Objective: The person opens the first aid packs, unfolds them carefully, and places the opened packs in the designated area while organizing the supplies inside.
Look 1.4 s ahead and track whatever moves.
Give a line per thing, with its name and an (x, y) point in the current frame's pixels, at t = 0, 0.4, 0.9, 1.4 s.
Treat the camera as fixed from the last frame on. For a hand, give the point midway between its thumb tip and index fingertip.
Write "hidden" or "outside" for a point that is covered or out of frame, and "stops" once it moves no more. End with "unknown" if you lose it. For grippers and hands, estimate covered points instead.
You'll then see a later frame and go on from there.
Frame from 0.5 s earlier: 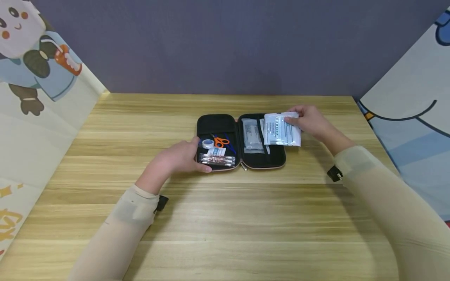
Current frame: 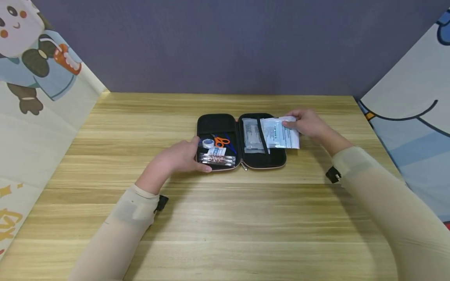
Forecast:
white dressing packet: (280, 133) (276, 133) (265, 133) (263, 131)
right hand: (285, 121) (277, 121) (266, 121) (263, 119)

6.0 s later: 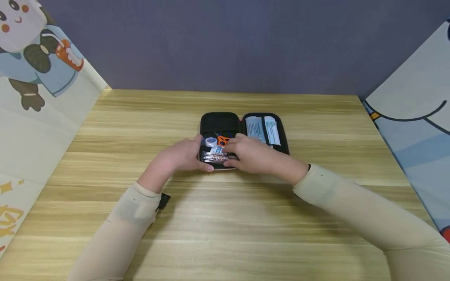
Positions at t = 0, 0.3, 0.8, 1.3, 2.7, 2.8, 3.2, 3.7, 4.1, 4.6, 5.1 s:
clear pack of iodine swabs: (218, 158) (219, 158) (218, 156) (218, 144) (287, 147) (289, 148) (291, 151) (282, 149) (275, 152) (266, 151) (264, 150)
right hand: (225, 160) (226, 163) (225, 160) (228, 149) (296, 140) (297, 142) (298, 148) (286, 149) (285, 151) (276, 152) (278, 151)

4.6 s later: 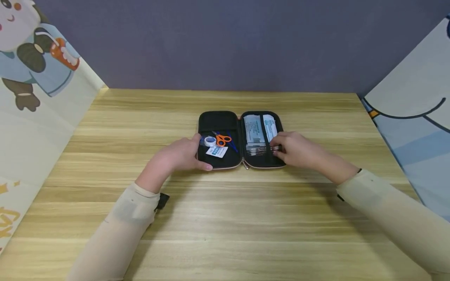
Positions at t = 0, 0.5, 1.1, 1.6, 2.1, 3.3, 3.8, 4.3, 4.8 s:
right hand: (275, 151) (276, 150) (276, 151) (275, 152) (275, 154) (272, 144) (261, 138) (278, 141) (281, 146)

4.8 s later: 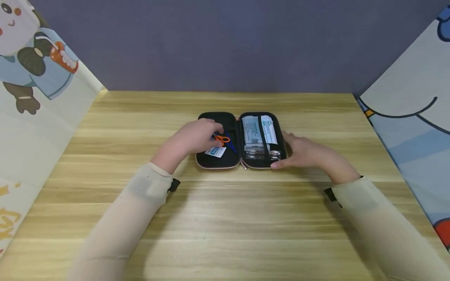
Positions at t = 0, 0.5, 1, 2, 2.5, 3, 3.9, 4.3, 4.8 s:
orange-handled scissors: (221, 139) (223, 140) (219, 127) (213, 134) (215, 131) (216, 125) (214, 122) stops
left hand: (224, 140) (228, 144) (228, 127) (211, 139) (211, 137) (208, 134) (208, 128) (223, 131) (231, 140)

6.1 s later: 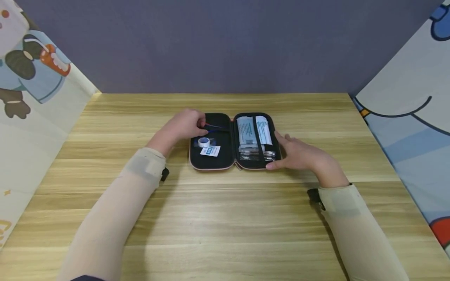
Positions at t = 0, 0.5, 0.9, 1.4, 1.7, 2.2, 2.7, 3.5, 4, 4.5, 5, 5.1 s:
white tape roll in clear wrap: (204, 142) (204, 142) (204, 142) (204, 142) (205, 142) (209, 137) (206, 137) (208, 144) (202, 154) (204, 158) stops
small white and blue wipe sachet: (210, 151) (210, 151) (210, 151) (210, 151) (211, 151) (214, 140) stops
left hand: (205, 130) (204, 128) (204, 128) (210, 134) (214, 146) (216, 143) (213, 137) (212, 144) (212, 149) (213, 150) (212, 146) (211, 143)

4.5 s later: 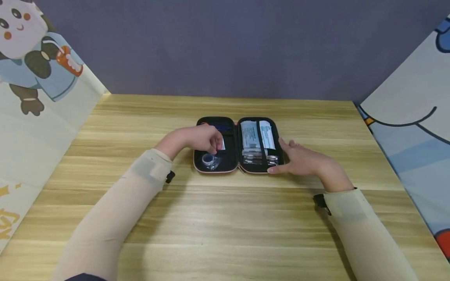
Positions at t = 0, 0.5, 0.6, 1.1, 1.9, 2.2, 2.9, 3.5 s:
small white and blue wipe sachet: (219, 144) (219, 144) (218, 144) (219, 144) (221, 143) (222, 144) (224, 155) (222, 161)
left hand: (218, 152) (217, 148) (216, 145) (218, 142) (226, 140) (225, 138) (228, 146) (229, 152)

